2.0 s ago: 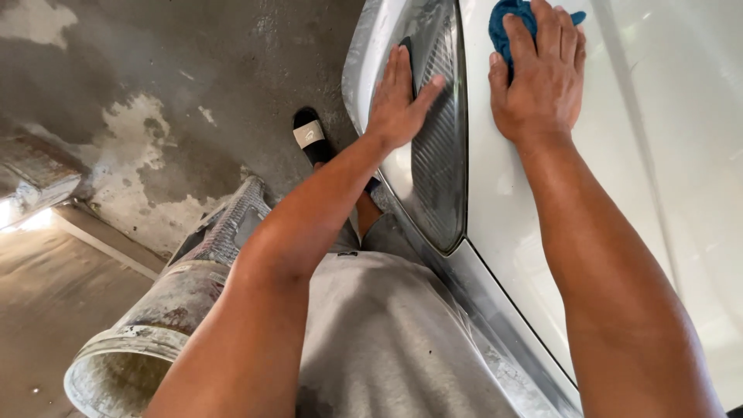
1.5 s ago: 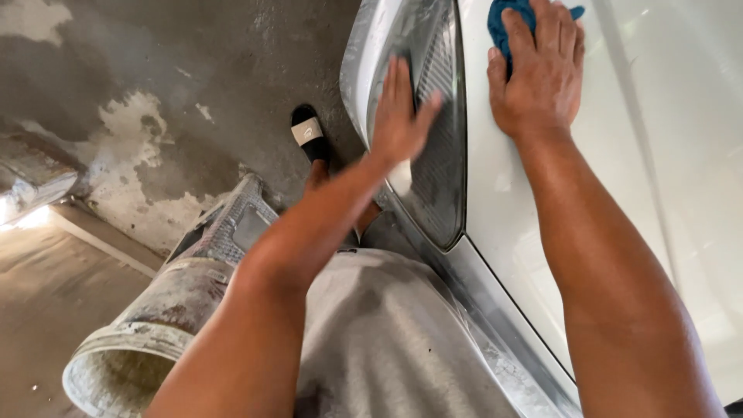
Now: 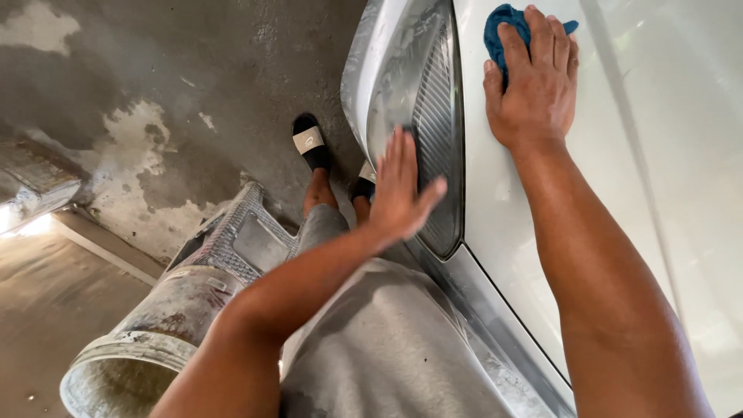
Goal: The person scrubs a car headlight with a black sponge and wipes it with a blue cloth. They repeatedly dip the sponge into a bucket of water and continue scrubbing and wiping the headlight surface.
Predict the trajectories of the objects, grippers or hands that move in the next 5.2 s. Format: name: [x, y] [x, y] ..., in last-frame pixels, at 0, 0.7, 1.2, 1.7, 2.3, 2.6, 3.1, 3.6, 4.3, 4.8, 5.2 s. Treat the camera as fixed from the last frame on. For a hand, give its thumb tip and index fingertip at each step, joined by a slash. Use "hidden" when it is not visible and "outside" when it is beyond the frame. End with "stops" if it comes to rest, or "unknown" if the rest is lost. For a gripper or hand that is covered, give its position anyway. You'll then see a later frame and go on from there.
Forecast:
black sponge: [407, 135] [402, 138] [404, 154] [400, 161] [413, 145] [399, 99] [400, 83] [425, 61] [423, 177] [426, 132] hidden
blue cloth: [509, 33] [454, 1] [397, 36] [441, 156] [464, 95] [462, 94] [463, 97] [473, 89] stops
left hand: [442, 180]/[402, 132] [415, 171]/[398, 136] [421, 200]/[405, 160] [420, 197]/[397, 158] [436, 186]/[412, 142] [429, 139]/[398, 100] [424, 126]/[396, 89] [444, 119]/[420, 73] [441, 222]/[423, 172] [441, 178]/[424, 124] [450, 71]/[433, 20]
right hand: [492, 66]/[506, 30] [436, 33]/outside [407, 73]/[403, 66] [447, 187]/[431, 161] [465, 127]/[460, 97] [465, 125]/[460, 96] [464, 123]/[460, 96] [476, 119]/[471, 93] [478, 118]/[473, 92] stops

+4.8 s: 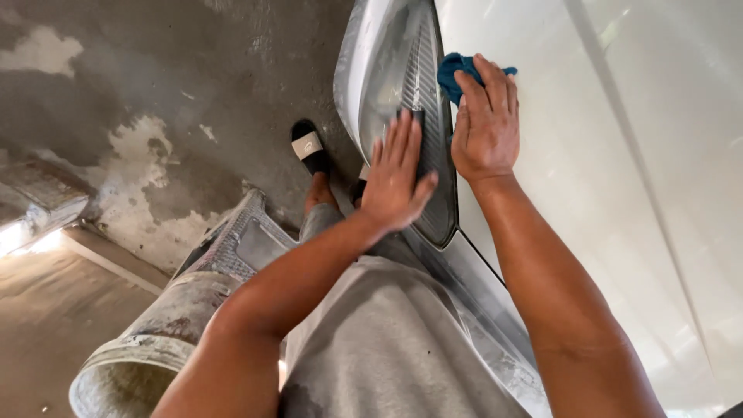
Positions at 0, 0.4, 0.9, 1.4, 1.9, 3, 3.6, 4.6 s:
black sponge: [414, 118] hidden hidden hidden outside [425, 8] [426, 11] [398, 125]
blue cloth: [460, 73] [460, 71] [461, 76] [458, 74] [460, 74] [481, 67] [483, 70] [366, 65]
left hand: [432, 164]/[412, 111] [436, 58]/[417, 9] [437, 23]/outside [436, 17]/outside outside [472, 32]/[417, 10] [470, 48]/[419, 11] [430, 192]/[408, 137]
right hand: [466, 101]/[460, 76] [468, 100]/[462, 74] [467, 103]/[461, 74] [464, 107]/[459, 78] [463, 105]/[460, 77] [459, 113]/[459, 81] [458, 111]/[459, 80] [376, 77]/[379, 68]

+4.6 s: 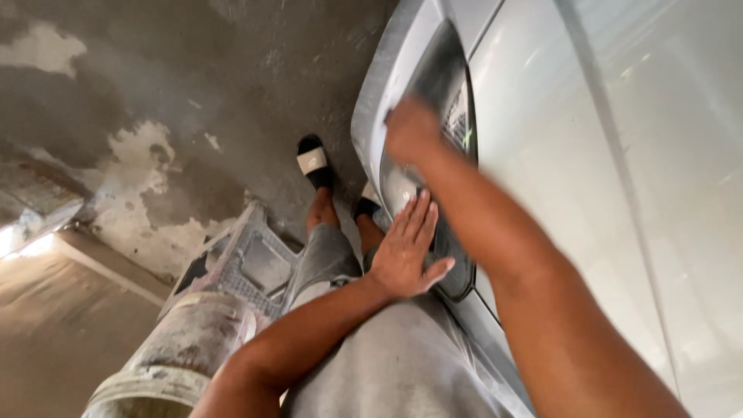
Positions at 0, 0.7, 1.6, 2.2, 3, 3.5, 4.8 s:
black sponge: [424, 194] [421, 211] [443, 182] [461, 211] [466, 262] [455, 245] [456, 275]
blue cloth: [389, 118] [441, 193] [511, 251] [511, 247] [512, 250] stops
left hand: [452, 261]/[433, 206] [439, 257]/[424, 213] [475, 234]/[445, 185] [487, 265]/[460, 217] [473, 295]/[464, 259] [465, 281]/[455, 243] [478, 306]/[450, 266]
right hand: [399, 132]/[401, 121] [446, 219]/[436, 192] [508, 276]/[510, 251] stops

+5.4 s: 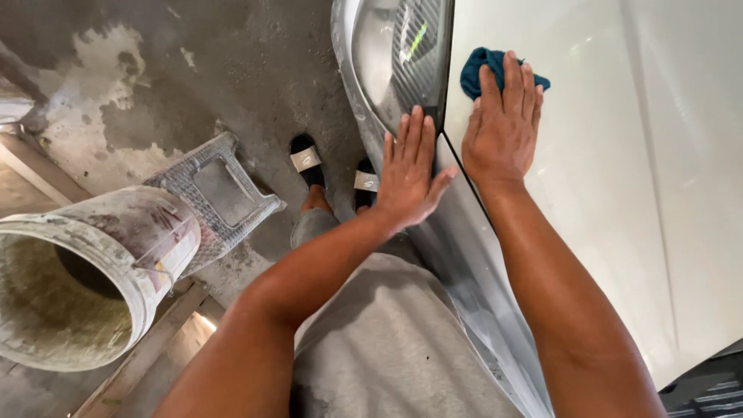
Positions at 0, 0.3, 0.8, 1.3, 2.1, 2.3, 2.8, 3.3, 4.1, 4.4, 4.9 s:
black sponge: [427, 114] [400, 25] [403, 61] [400, 41] [382, 12] [383, 13] [383, 6] [387, 20] [344, 63] [300, 58] [342, 24]
blue cloth: [484, 70] [487, 65] [483, 70] [478, 68] [484, 71] [484, 73] [484, 74] [485, 74] outside [363, 62] [383, 81]
left hand: [454, 156]/[426, 102] [438, 76]/[397, 33] [434, 91]/[392, 51] [431, 69]/[393, 33] [410, 35]/[374, 13] [415, 32]/[375, 9] [412, 18]/[377, 2] [412, 35]/[375, 9] [337, 65]/[343, 53] [290, 55]/[299, 45] [337, 32]/[346, 22]
right hand: [482, 98]/[487, 65] [482, 98]/[487, 63] [479, 100]/[483, 66] [479, 98]/[485, 63] [477, 103]/[483, 72] [478, 102]/[484, 71] [479, 103]/[486, 72] [479, 102]/[487, 73] outside [367, 88]/[367, 80] [407, 110]/[384, 80]

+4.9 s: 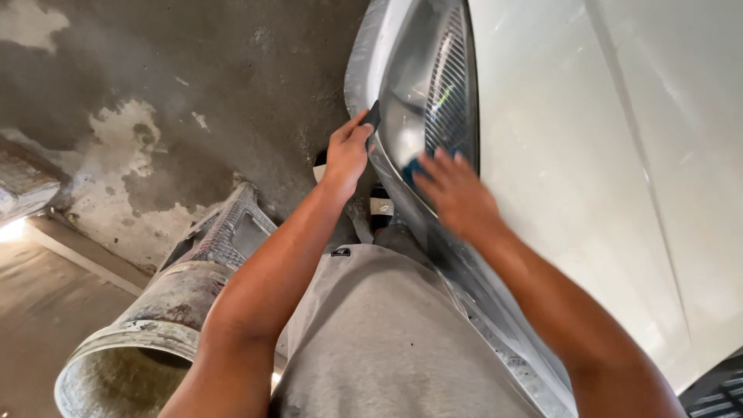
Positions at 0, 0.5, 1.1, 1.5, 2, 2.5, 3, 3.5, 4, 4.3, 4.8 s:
black sponge: [370, 118] [451, 172] [460, 178] [465, 177] [466, 186] [454, 140] [431, 55] [428, 3] outside [401, 99] [393, 96]
blue cloth: [418, 171] [513, 135] [511, 126] [512, 124] [515, 125] [514, 129] [475, 42] [470, 27] stops
left hand: [368, 127]/[372, 114] [474, 207]/[452, 165] [484, 215]/[462, 172] [489, 217]/[466, 171] [490, 226]/[466, 181] [479, 177]/[451, 130] [453, 91]/[427, 51] [438, 37]/[421, 14] [433, 27]/[417, 7] [418, 125]/[399, 91] [410, 113]/[390, 84]
right hand: [442, 194]/[419, 170] [516, 159]/[509, 135] [514, 149]/[511, 124] [514, 149]/[511, 123] [515, 151]/[512, 126] [515, 148]/[511, 121] [480, 66]/[472, 41] [470, 58]/[466, 29] [468, 60]/[465, 30] stops

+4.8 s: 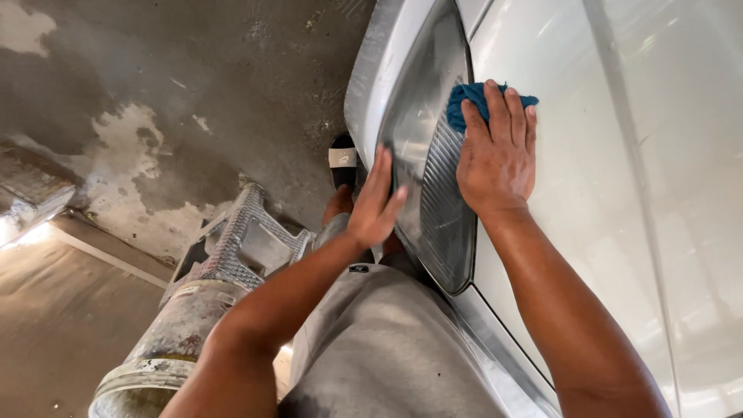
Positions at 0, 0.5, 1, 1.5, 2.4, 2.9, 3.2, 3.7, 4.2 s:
black sponge: [388, 156] [395, 96] [415, 56] [429, 25] [429, 117] [404, 136] [411, 67] [365, 183] [332, 213]
blue cloth: [469, 102] [462, 102] [465, 102] [468, 96] [466, 105] [466, 93] [462, 102] [411, 46] [435, 60]
left hand: [405, 177]/[386, 139] [413, 126]/[393, 90] [425, 84]/[404, 57] [438, 70]/[419, 38] [432, 156]/[426, 110] [415, 168]/[402, 128] [413, 99]/[403, 70] [357, 196]/[362, 172] [319, 221]/[335, 192]
right hand: [466, 137]/[465, 103] [465, 136]/[464, 101] [464, 138]/[463, 103] [465, 135]/[464, 101] [463, 139]/[463, 103] [463, 132]/[464, 98] [449, 137]/[459, 100] [390, 102]/[401, 69] [419, 104]/[425, 60]

